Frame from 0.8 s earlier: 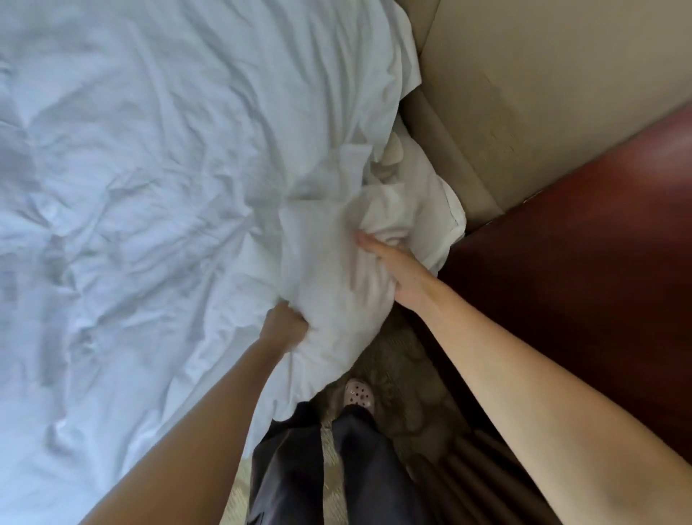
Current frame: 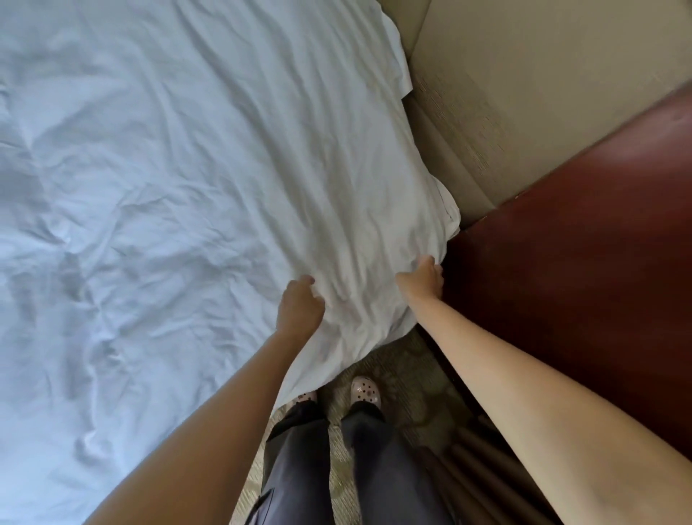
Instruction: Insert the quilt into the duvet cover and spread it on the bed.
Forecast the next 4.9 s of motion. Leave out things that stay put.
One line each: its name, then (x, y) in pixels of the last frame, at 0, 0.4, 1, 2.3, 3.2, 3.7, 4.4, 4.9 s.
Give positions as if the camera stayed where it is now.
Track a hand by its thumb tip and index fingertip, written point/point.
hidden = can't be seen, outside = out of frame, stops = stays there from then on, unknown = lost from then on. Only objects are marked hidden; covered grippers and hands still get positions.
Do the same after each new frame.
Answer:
white quilt in duvet cover: (195, 195) (202, 193) (240, 181) (174, 248) (158, 217) stops
left hand: (312, 297)/(309, 278) (325, 262)/(276, 262) (322, 244)/(324, 254) (258, 426)/(272, 414) outside/(42, 512) outside outside outside
right hand: (405, 275)/(422, 260) (378, 226)/(435, 200) (455, 180)/(449, 174) (284, 293)/(263, 260) (133, 446)/(129, 429) outside outside outside

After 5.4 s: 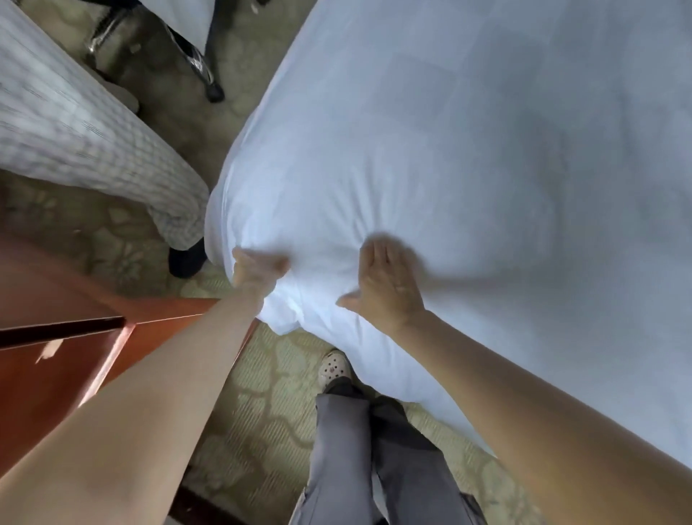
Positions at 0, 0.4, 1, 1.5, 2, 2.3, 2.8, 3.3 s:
white quilt in duvet cover: (487, 173) (483, 168) outside stops
left hand: (288, 258)/(245, 254) (230, 266)/(233, 278) (297, 189)/(293, 143) (310, 186)/(315, 197) outside outside outside (435, 15)/(456, 42)
right hand: (348, 327)/(378, 275) (345, 283)/(337, 284) (411, 206)/(399, 199) (411, 227)/(400, 235) (583, 6)/(575, 12) outside (506, 9)/(502, 47) (413, 184)/(413, 186)

